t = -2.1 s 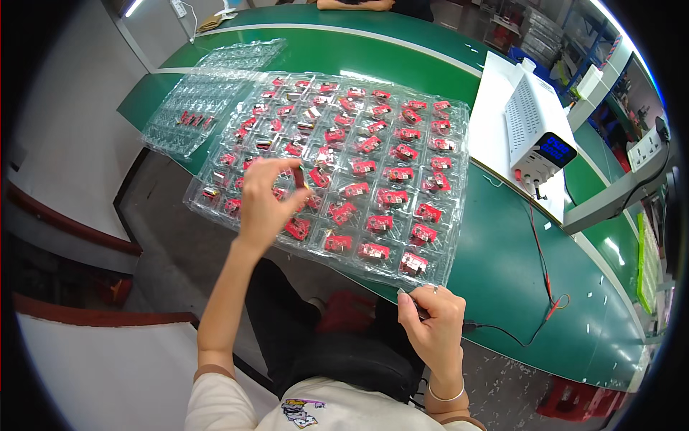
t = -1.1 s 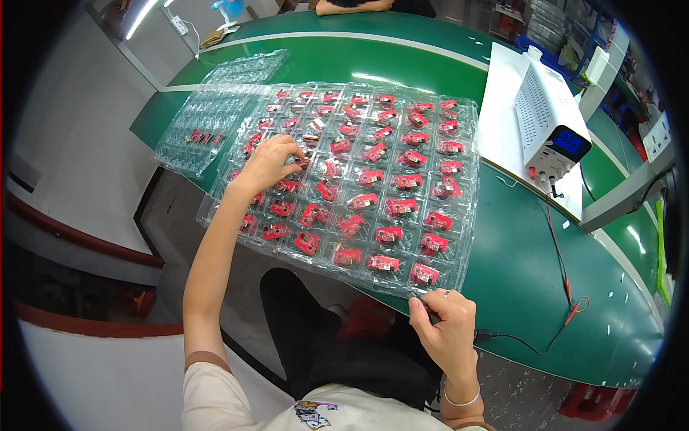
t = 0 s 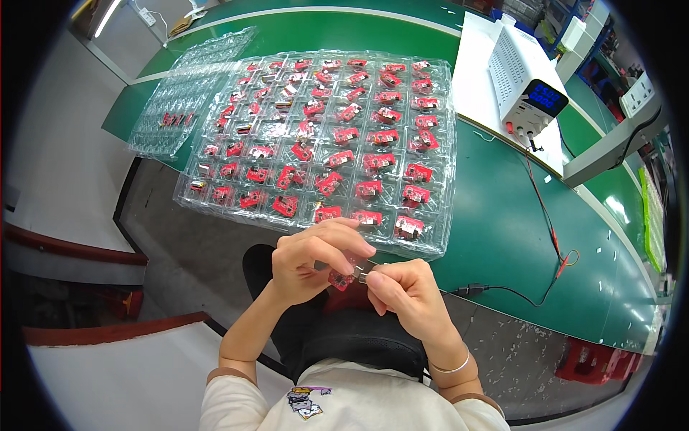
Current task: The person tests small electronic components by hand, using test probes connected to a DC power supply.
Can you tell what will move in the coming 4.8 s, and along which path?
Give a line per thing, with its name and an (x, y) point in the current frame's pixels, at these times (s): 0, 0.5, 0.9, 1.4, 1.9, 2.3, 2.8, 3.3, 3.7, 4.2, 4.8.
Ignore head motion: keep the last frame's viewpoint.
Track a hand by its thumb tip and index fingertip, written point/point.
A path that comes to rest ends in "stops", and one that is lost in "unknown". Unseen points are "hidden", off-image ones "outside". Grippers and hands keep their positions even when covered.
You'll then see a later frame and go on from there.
black test cable with metal plug: (367, 272) (368, 266) (371, 260) (388, 276) (396, 275) (380, 268) (391, 270) (381, 269) (399, 273) (412, 263) (398, 256)
small red circuit board: (342, 278) (345, 274) (351, 264) (365, 267) (375, 260) (373, 257) (370, 254) (365, 256) (345, 228) (279, 132) (274, 105)
small red circuit board: (282, 106) (282, 106) (282, 106) (282, 106) (282, 106) (282, 106) (282, 106) (282, 106) (282, 106) (282, 106) (305, 142)
left hand: (358, 273)/(350, 267) (359, 259)/(348, 260) (362, 256)/(357, 244) (369, 285)/(374, 242) (377, 277)/(385, 238) unknown

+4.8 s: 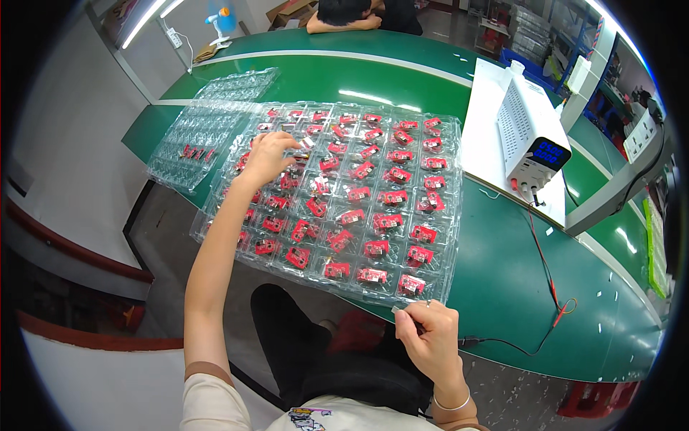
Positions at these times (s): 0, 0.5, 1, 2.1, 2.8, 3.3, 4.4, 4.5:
black test cable with metal plug: (399, 312) (390, 303) (374, 324) (385, 326) (379, 321) (382, 314) (413, 303) (412, 304)
small red circuit board: (322, 201) (345, 248) (361, 326) (372, 313) (373, 312) (370, 302) (303, 144) (304, 143)
left hand: (291, 161)/(296, 149) (338, 242)/(340, 237) (359, 318)/(366, 314) (371, 324)/(375, 299) (372, 323)/(375, 297) (365, 306)/(368, 282) (302, 148)/(306, 139) (303, 147)/(306, 139)
right hand: (395, 313)/(404, 325) (383, 305)/(392, 313) (370, 328)/(378, 334) (370, 322)/(393, 338) (370, 320)/(387, 333) (380, 321)/(399, 335) (401, 305)/(415, 319) (400, 305)/(414, 319)

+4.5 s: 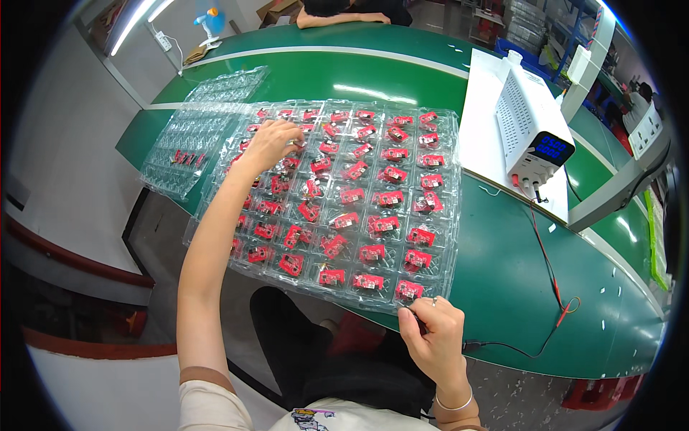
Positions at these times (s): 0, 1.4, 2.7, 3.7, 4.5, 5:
black test cable with metal plug: (410, 309) (388, 297) (388, 316) (395, 325) (389, 321) (395, 323)
small red circuit board: hidden (379, 280) (379, 298) (388, 312) stops
left hand: (295, 146)/(298, 138) (366, 284)/(380, 258) (367, 302)/(374, 277) (382, 323)/(391, 292) stops
right hand: (398, 311)/(412, 325) (381, 305)/(387, 305) (375, 316)/(390, 321) (384, 320)/(404, 337) (378, 319)/(396, 333) (382, 318)/(402, 335)

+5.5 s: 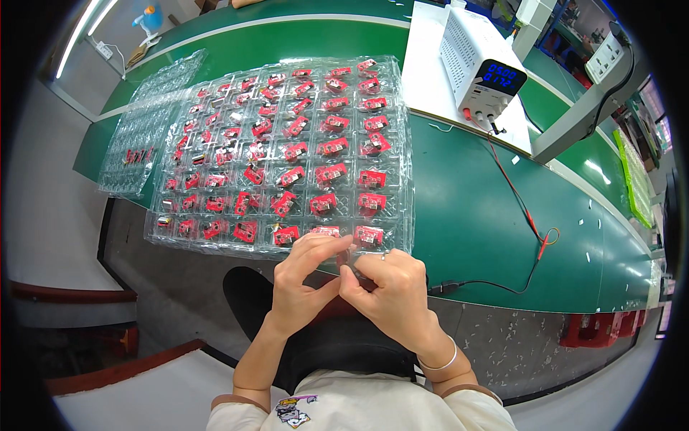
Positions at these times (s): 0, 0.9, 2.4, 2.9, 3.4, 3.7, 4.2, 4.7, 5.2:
black test cable with metal plug: (356, 273) (354, 270) (373, 248) (358, 241) (350, 277) (356, 287) (357, 278) (356, 273) (353, 271)
small red circuit board: hidden hidden (245, 88) (316, 180) (334, 256) (339, 266) (347, 260) (346, 257) (342, 257)
left hand: (346, 274)/(345, 240) (344, 273)/(347, 239) (239, 99)/(246, 90) (303, 187)/(307, 158) (333, 273)/(329, 230) (341, 283)/(335, 241) (346, 285)/(342, 239) (344, 283)/(343, 238) (343, 279)/(339, 236)
right hand: (341, 269)/(368, 286) (342, 268)/(367, 284) (362, 252)/(381, 266) (350, 249)/(363, 257) (339, 280)/(358, 289) (339, 285)/(364, 298) (345, 274)/(367, 292) (344, 271)/(369, 288) (339, 270)/(364, 284)

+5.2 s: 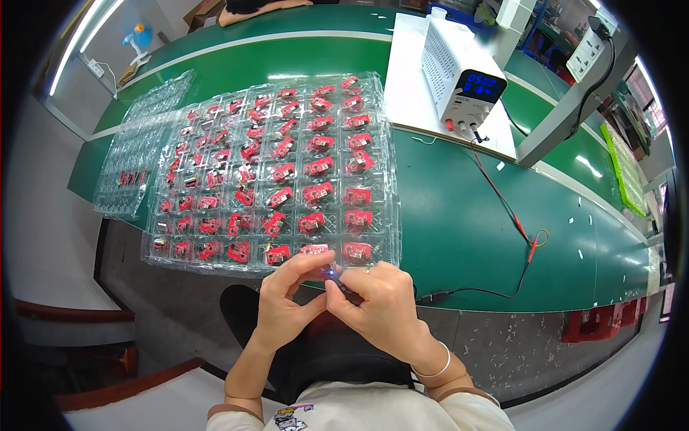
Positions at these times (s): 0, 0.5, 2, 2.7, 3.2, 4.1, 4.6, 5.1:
black test cable with metal plug: (341, 286) (356, 293) (312, 268) (325, 277) (322, 278) (326, 283) (344, 306) (341, 302)
small red circuit board: (331, 273) (272, 226) hidden hidden hidden hidden hidden hidden
small red circuit board: hidden hidden (304, 242) (316, 258) (313, 261) (314, 274) (327, 291) (327, 288)
left hand: (333, 294)/(327, 253) (285, 241)/(271, 208) (296, 236)/(295, 227) (295, 252)/(302, 243) (295, 256)/(299, 246) (289, 285)/(301, 267) (331, 307)/(324, 275) (333, 303)/(326, 274)
right hand: (328, 285)/(353, 298) (338, 294)/(366, 307) (302, 273)/(304, 273) (314, 282)/(318, 281) (313, 283)/(317, 285) (322, 283)/(328, 299) (328, 302)/(354, 315) (328, 301)/(353, 313)

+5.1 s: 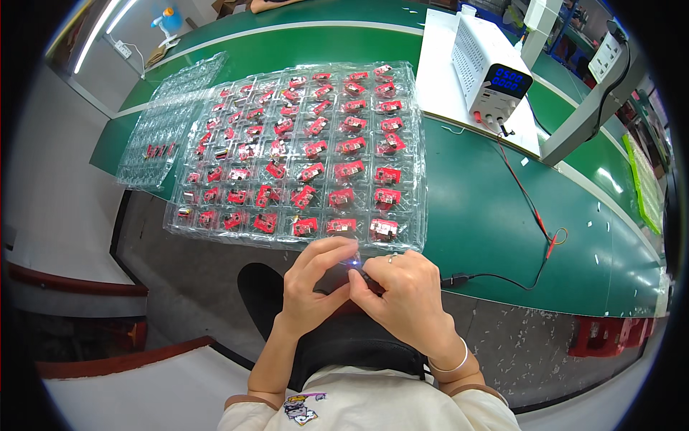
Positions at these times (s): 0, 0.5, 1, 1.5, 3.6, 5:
black test cable with metal plug: (366, 277) (361, 277) (391, 258) (386, 241) (362, 271) (370, 258)
small red circuit board: (353, 263) (348, 266) (265, 91) hidden hidden hidden
small red circuit board: hidden hidden hidden hidden (349, 251) (314, 206)
left hand: (357, 279)/(354, 248) (354, 277)/(351, 249) (273, 105)/(264, 84) (268, 81)/(255, 79) (352, 272)/(346, 229) (320, 227)/(319, 193)
right hand: (353, 275)/(377, 289) (349, 277)/(372, 288) (382, 264)/(397, 276) (380, 243)/(393, 255) (352, 270)/(364, 278) (355, 261)/(376, 275)

